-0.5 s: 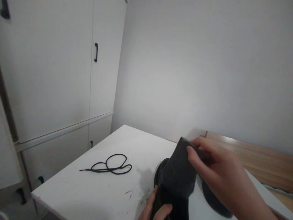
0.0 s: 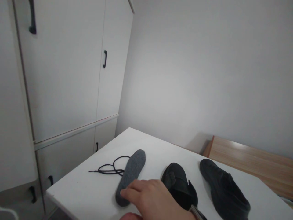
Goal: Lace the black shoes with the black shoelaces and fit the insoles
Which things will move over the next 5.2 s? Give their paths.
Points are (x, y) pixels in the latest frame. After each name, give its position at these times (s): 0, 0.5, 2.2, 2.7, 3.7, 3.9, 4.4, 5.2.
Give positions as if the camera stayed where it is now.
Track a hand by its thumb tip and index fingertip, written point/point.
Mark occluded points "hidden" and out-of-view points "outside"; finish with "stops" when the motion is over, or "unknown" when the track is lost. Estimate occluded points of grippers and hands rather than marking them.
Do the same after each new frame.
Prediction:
black shoe: (179, 186) (157, 176) (134, 140) stops
black shoe: (224, 189) (219, 185) (192, 186) (192, 194) stops
gray insole: (131, 175) (142, 169) stops
left hand: (191, 201)/(188, 189) (147, 190)/(136, 162) (184, 183)/(189, 185) (184, 179)/(189, 181) (185, 166)/(186, 173) (182, 174)/(182, 176) (186, 171)/(183, 171) (189, 172)/(184, 173)
right hand: (119, 219)/(124, 198) (219, 174)/(217, 173) (188, 197)/(185, 205) (199, 185)/(196, 186) (198, 179)/(196, 181) (197, 179)/(196, 184) (212, 174)/(210, 178) (199, 176)/(196, 181)

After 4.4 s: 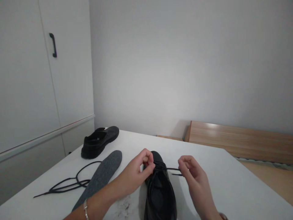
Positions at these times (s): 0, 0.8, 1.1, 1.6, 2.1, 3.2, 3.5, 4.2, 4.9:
black shoelace: (161, 169) (160, 170) (159, 170) (160, 169) (160, 168) (158, 168) (158, 167) (158, 163) (160, 168)
left hand: (155, 164)/(152, 165) (157, 165)/(153, 167) (151, 157)/(149, 161) (152, 165)/(151, 167) (146, 155)/(145, 157) (150, 151)/(146, 159) (150, 157)/(144, 155) (142, 152)/(138, 156) (154, 160)/(156, 162)
right hand: (180, 161)/(180, 165) (170, 165)/(168, 171) (171, 163)/(171, 165) (170, 167)/(170, 170) (179, 160)/(181, 164) (169, 160)/(172, 166) (175, 169)/(173, 168) (190, 160)/(186, 155) (164, 161)/(163, 165)

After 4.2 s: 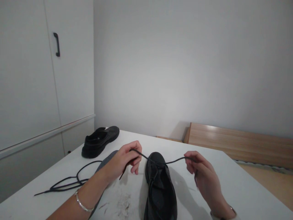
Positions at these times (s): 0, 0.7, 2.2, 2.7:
black shoelace: (159, 164) (160, 169) (112, 154) (106, 181)
left hand: (144, 152)/(139, 156) (154, 161)/(156, 163) (116, 133)/(117, 138) (103, 187)/(114, 174)
right hand: (191, 161)/(187, 156) (164, 162)/(163, 165) (121, 149)/(115, 144) (166, 199)/(156, 210)

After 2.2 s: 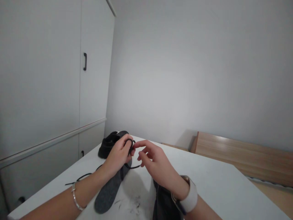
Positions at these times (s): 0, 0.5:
black shoe: (166, 202) (165, 191)
black shoelace: (130, 156) (120, 180)
left hand: (133, 139)/(133, 143) (118, 185)/(126, 175)
right hand: (138, 153)/(133, 148) (173, 201)/(165, 211)

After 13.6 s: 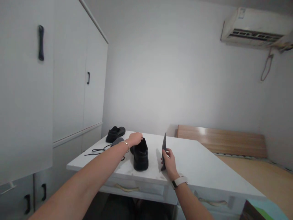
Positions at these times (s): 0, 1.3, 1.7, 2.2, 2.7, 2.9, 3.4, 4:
black shoe: (140, 155) (149, 161) (149, 161) (149, 162) (150, 162) (149, 162) (145, 168) (144, 167)
black shoelace: (122, 158) (122, 158) (122, 158) (122, 158) (122, 158) (122, 158) (122, 158) (117, 154)
left hand: (146, 136)/(145, 134) (143, 149)/(142, 144) (142, 149)/(142, 144) (142, 148)/(142, 144) (142, 148)/(142, 144) (142, 147)/(142, 144) (138, 141)/(137, 138) (120, 145)/(118, 143)
right hand: (162, 149)/(162, 149) (143, 157)/(144, 154) (145, 156)/(145, 153) (145, 159)/(145, 156) (147, 163)/(147, 160) (146, 166)/(147, 164) (140, 168)/(141, 165) (141, 168)/(142, 165)

